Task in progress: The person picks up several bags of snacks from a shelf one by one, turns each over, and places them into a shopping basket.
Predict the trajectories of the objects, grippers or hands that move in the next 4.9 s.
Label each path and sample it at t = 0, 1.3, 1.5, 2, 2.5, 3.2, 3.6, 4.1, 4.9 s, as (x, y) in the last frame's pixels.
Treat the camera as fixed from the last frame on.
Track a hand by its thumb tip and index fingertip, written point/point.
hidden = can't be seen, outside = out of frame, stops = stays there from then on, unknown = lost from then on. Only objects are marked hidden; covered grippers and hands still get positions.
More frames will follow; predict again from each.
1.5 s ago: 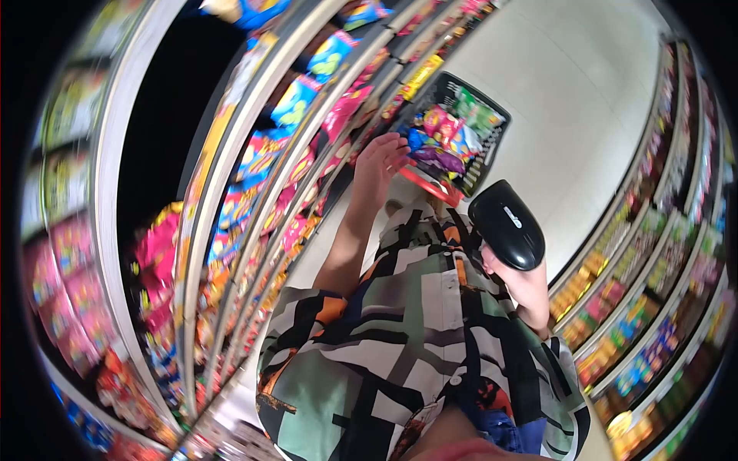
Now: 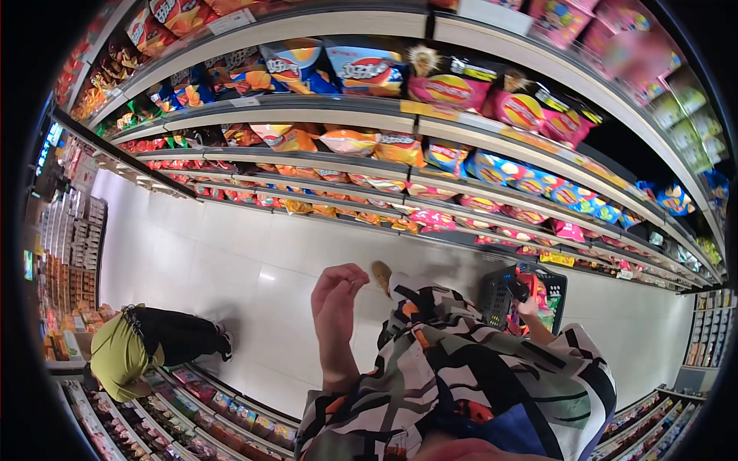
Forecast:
black handheld barcode scanner: (517, 288) (336, 253) (312, 256) (291, 248) (283, 242) (199, 204) (168, 215) (162, 218) (164, 228)
black shopping basket with red handle: (527, 300) (392, 269) (373, 265) (363, 265) stops
blue bag of ridged potato chips: (242, 74) (242, 74) (242, 74) (242, 72) (239, 73) (206, 151) (181, 158) (186, 137) (175, 145)
left hand: (344, 283)/(349, 272) (154, 198)/(157, 192) (165, 162)/(165, 157) (235, 78)/(239, 81) (228, 63)/(234, 64) (191, 152)/(205, 151) (173, 153)/(192, 159) (167, 142)/(184, 139) (160, 143)/(174, 138)
right hand: (513, 300)/(515, 303) (327, 266)/(342, 267) (303, 269)/(315, 269) (276, 259)/(287, 255) (269, 249)/(274, 250) (181, 210)/(205, 193) (174, 194)/(180, 194) (146, 231)/(161, 221) (151, 241)/(161, 230)

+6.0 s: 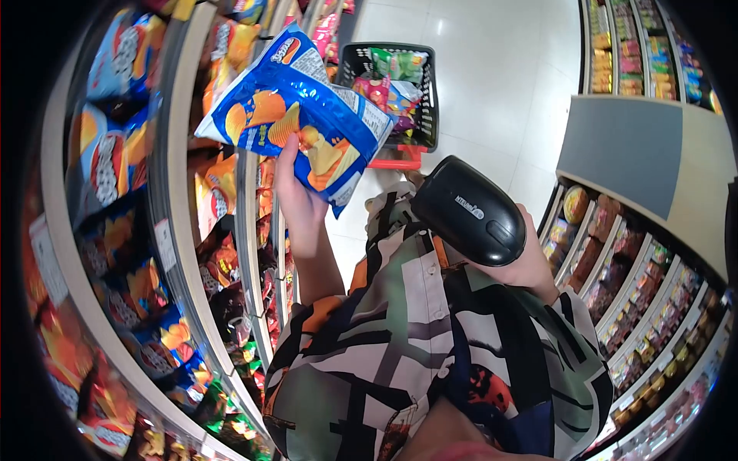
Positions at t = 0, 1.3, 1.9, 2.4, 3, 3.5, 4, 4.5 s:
black handheld barcode scanner: (469, 211) (346, 237) (278, 340) (284, 335) (290, 319) (302, 308) (328, 317) (355, 297)
blue bag of ridged potato chips: (300, 119) (411, 91) stops
black and red bag of potato chips: (220, 277) (220, 277) (220, 277) (222, 271) (243, 289) (277, 311) (237, 337) (224, 304)
left hand: (285, 140)/(293, 119) (278, 209)/(262, 202) (236, 305)/(230, 314) (214, 286)/(212, 285) (241, 311)/(242, 307) (271, 304)/(262, 292) (229, 312)/(214, 298) (215, 267)/(211, 261)
right hand: (465, 258)/(471, 227) (358, 278)/(347, 252) (313, 361)/(285, 342) (312, 359)/(290, 338) (317, 347)/(293, 321) (329, 337)/(300, 312) (353, 345)/(334, 320) (378, 330)/(366, 309)

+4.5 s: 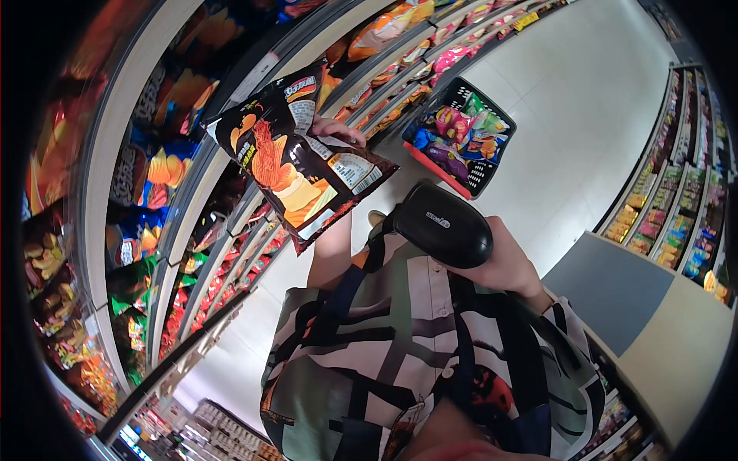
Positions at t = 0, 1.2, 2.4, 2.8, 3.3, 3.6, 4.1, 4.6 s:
black handheld barcode scanner: (442, 224) (545, 226) (469, 192) (421, 219) (446, 212) (461, 205) (476, 217) (472, 214)
black and red bag of potato chips: (297, 156) (447, 137) (450, 103) stops
orange and white bag of potato chips: (304, 95) (304, 95) (304, 95) (304, 95) (314, 93) (306, 132) (335, 165) (341, 147)
left hand: (301, 128)/(309, 118) (446, 116)/(453, 121) (355, 143)/(353, 139) (307, 109)/(265, 118) (316, 109)/(307, 105) (281, 151)/(270, 139) (317, 160)/(332, 130) (323, 135)/(349, 100)
right hand: (442, 264)/(441, 241) (533, 254)/(538, 240) (469, 227)/(465, 206) (435, 255)/(423, 230) (451, 253)/(447, 231) (459, 246)/(456, 223) (473, 256)/(470, 238) (469, 260)/(480, 223)

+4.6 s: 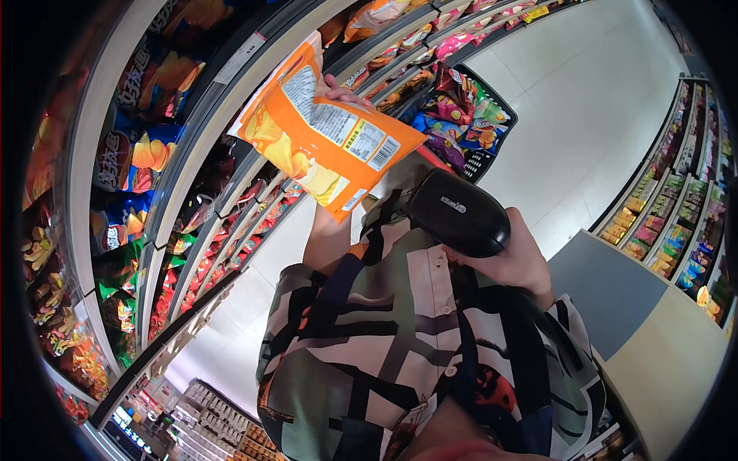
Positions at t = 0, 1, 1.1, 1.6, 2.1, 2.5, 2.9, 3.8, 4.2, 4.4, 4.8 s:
black handheld barcode scanner: (459, 212) (512, 214) (520, 212) (537, 229) (499, 184) (418, 156) (402, 146) (360, 200) (313, 232) (294, 239) (272, 250)
black shopping basket with red handle: (461, 121) (461, 121) (461, 121) (461, 121) (461, 121) (457, 116) (465, 116) (423, 145) (377, 184) (358, 203) (322, 232)
orange and white bag of potato chips: (323, 133) (388, 105) (405, 105) (426, 121) (263, 260) stops
left hand: (303, 120)/(333, 83) (413, 82)/(429, 83) (425, 80)/(437, 84) (441, 106)/(435, 109) (413, 106)/(417, 105) (290, 184)/(299, 170) (227, 324)/(225, 313) (209, 391)/(208, 384) (185, 392)/(184, 387) (178, 385)/(177, 379) (158, 367)/(156, 363)
right hand: (452, 261)/(467, 222) (502, 241)/(510, 225) (507, 241)/(513, 223) (520, 245)/(526, 235) (484, 208)/(487, 195) (416, 179)/(418, 176) (404, 162)/(413, 154) (374, 200)/(387, 193) (317, 233)/(327, 219) (297, 247)/(305, 233) (274, 264)/(280, 252)

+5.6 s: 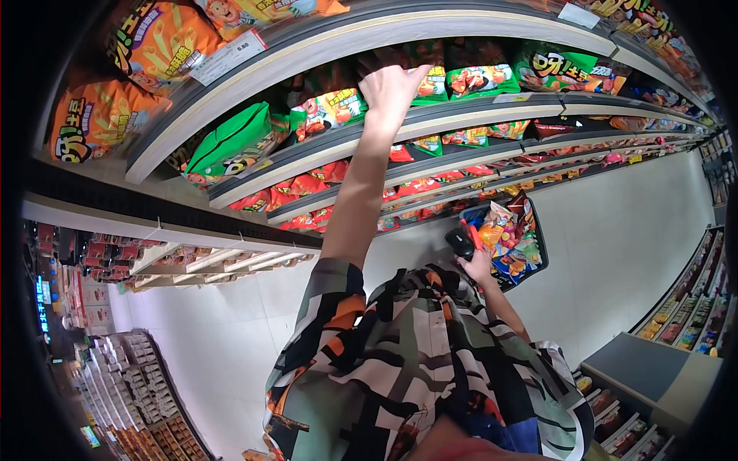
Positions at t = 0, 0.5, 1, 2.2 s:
black handheld barcode scanner: (460, 242) (460, 243) (474, 240) (478, 306)
black shopping basket with red handle: (507, 239) (505, 239) (490, 245) (490, 245)
green bag of potato sticks: (417, 81) (426, 134) (332, 219) (345, 216)
left hand: (430, 70)/(400, 82) (416, 131)/(395, 105) (337, 233)/(363, 213) (286, 257)/(315, 216)
right hand: (456, 262)/(467, 243) (457, 261)/(465, 240) (468, 257)/(466, 245) (466, 343)/(467, 321)

